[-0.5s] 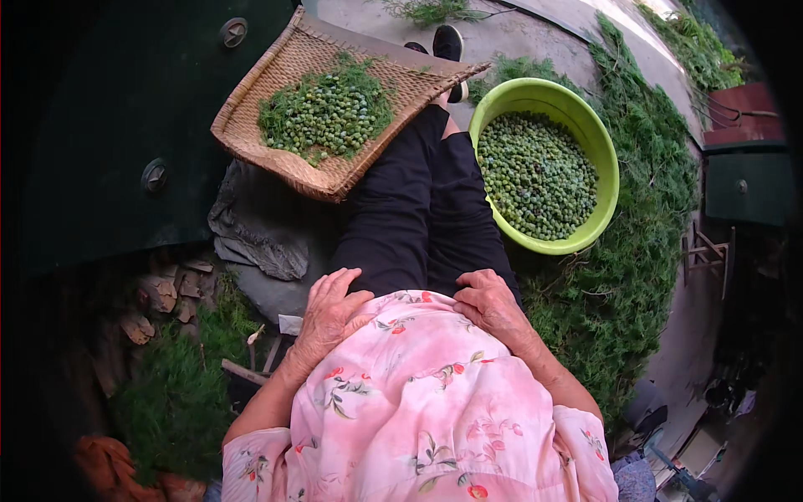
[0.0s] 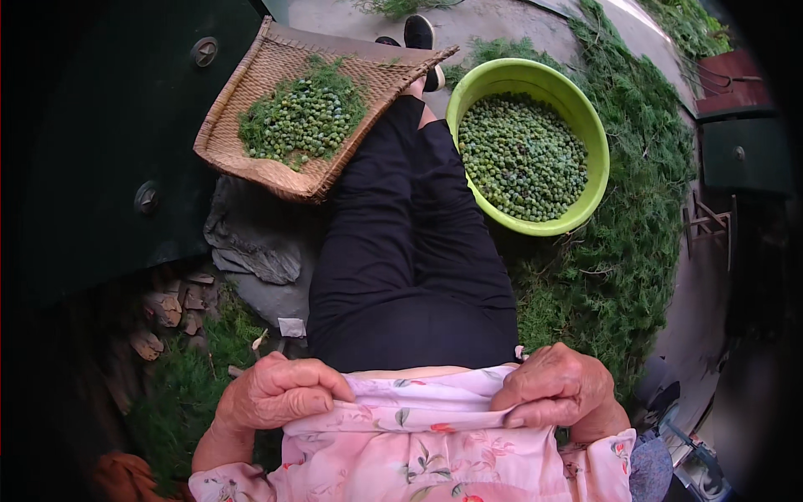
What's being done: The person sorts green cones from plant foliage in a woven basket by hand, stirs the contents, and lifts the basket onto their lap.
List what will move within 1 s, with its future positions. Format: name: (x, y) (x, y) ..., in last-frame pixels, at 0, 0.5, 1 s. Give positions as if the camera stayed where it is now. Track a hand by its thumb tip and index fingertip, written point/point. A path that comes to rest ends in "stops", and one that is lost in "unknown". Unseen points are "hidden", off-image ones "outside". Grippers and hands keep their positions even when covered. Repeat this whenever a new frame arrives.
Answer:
left hand: (329, 391)/(340, 382) (357, 472)/(376, 458) (372, 364)/(383, 363)
right hand: (510, 412)/(492, 401) (544, 472)/(524, 452) (459, 373)/(449, 355)

